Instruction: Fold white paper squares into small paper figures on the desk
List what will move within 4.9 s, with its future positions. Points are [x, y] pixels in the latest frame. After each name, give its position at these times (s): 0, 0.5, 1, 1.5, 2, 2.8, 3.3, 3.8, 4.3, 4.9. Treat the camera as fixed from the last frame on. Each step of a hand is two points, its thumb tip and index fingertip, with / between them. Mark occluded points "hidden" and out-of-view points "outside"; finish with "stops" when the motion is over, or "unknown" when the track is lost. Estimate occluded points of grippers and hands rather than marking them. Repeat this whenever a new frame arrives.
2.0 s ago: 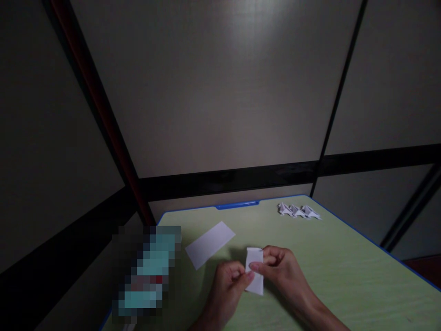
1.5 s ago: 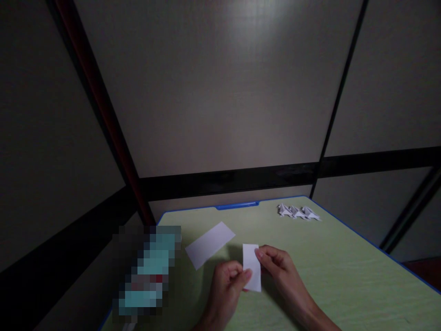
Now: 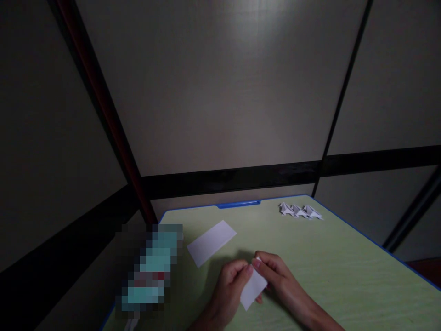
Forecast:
small folded white paper: [253, 286] [258, 283] [252, 257] [255, 291] [247, 284] [252, 258] [246, 256] [243, 259] [249, 260] [256, 261]
left hand: [254, 263]/[259, 283] [250, 268]/[250, 266] [232, 241]/[237, 258] [251, 264]/[240, 277] [237, 254]/[234, 267] [250, 256]/[251, 273] [236, 249]/[238, 276] [229, 245]/[232, 272] [245, 252]/[246, 264] [263, 273]/[254, 275]
right hand: [253, 259]/[259, 280] [261, 260]/[265, 270] [263, 246]/[263, 263] [248, 271]/[255, 290] [260, 274]/[268, 288] [250, 257]/[254, 281] [249, 258]/[259, 299] [243, 271]/[259, 298] [254, 256]/[255, 267] [251, 265]/[252, 274]

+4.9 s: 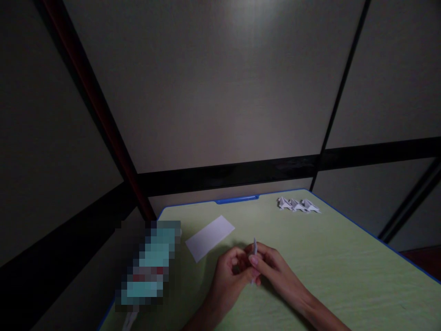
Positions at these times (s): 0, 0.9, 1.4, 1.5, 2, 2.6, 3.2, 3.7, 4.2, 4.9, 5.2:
small folded white paper: [254, 255] [252, 252] [245, 254] [246, 255] [249, 250] [249, 258] [254, 259] [249, 264] [255, 264] stops
left hand: [260, 266]/[252, 268] [240, 247]/[238, 260] [239, 246]/[235, 244] [242, 250]/[235, 242] [237, 248]/[230, 237] [244, 253]/[244, 252] [245, 258]/[259, 250] [246, 256]/[251, 249] [242, 269]/[260, 249] [246, 270]/[264, 251] [256, 277]/[253, 248]
right hand: [249, 258]/[250, 267] [260, 244]/[255, 249] [254, 249]/[261, 260] [254, 248]/[261, 259] [252, 252]/[252, 260] [252, 247]/[254, 266] [258, 240]/[260, 259] [255, 245]/[262, 266] [259, 241]/[260, 258] stops

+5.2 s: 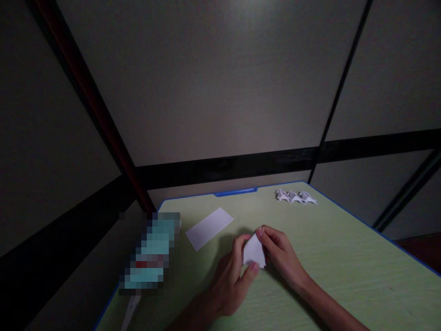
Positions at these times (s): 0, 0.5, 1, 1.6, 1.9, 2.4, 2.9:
small folded white paper: [254, 251] [256, 259] [256, 259] [255, 260] [254, 263] [256, 257] [262, 248]
left hand: [253, 264]/[251, 237] [254, 249]/[254, 276] [257, 255]/[257, 270] [256, 254]/[259, 274] [255, 255]/[261, 280] [253, 255]/[260, 278] [253, 255]/[254, 282]
right hand: [255, 231]/[259, 246] [255, 237]/[255, 248] [255, 234]/[254, 248] [254, 236]/[258, 250] [252, 239]/[252, 251] [254, 233]/[257, 245] [262, 225]/[263, 237]

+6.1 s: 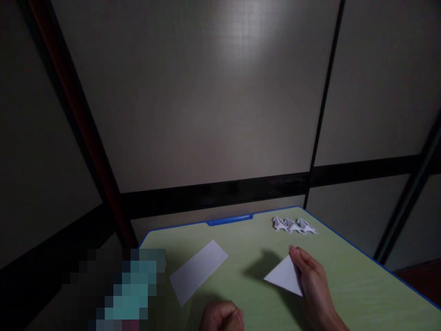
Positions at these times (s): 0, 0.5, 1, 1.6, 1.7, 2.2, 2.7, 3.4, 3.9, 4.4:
small folded white paper: [287, 275] [287, 275] [286, 276] [253, 308] [251, 306] [256, 305] [256, 292] [248, 301] [258, 311] [253, 313]

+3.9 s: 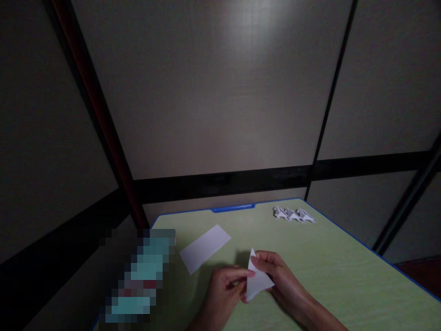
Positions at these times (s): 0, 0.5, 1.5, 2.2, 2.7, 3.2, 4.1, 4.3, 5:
small folded white paper: [257, 278] [252, 278] [254, 297] [246, 286] [247, 277] [240, 273] [252, 252] [252, 253] [251, 258]
left hand: [255, 281]/[258, 281] [248, 271]/[249, 281] [252, 282]/[251, 288] [245, 274]/[245, 284] [244, 270]/[243, 286] [239, 264]/[243, 281] [232, 264]/[232, 280] [212, 260]/[217, 253] [199, 254]/[206, 253]
right hand: [251, 257]/[254, 273] [252, 268]/[246, 263] [253, 277]/[248, 276] [244, 271]/[250, 279] [248, 261]/[256, 274] [247, 260]/[253, 273] [259, 246]/[263, 260] stops

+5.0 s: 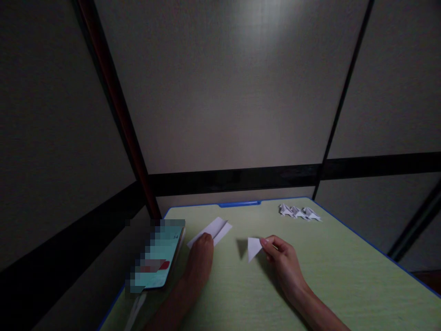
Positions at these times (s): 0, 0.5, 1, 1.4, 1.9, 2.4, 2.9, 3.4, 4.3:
small folded white paper: [254, 248] [247, 255] [241, 264] [241, 264] [243, 259] [246, 250] [244, 254] [247, 255] [242, 257]
left hand: [206, 243]/[212, 243] [240, 243]/[244, 255] [235, 250]/[236, 263] [237, 255]/[235, 268] [238, 253]/[233, 271] [236, 249]/[231, 268] [238, 251]/[235, 257] [240, 252]/[237, 257] [245, 255]/[243, 271]
right hand: [261, 239]/[265, 251] [255, 244]/[260, 257] [243, 261]/[251, 275] [244, 260]/[252, 282] [247, 254]/[253, 274] [251, 249]/[252, 265] [248, 254]/[253, 272] [244, 261]/[253, 259] [247, 267]/[249, 274]

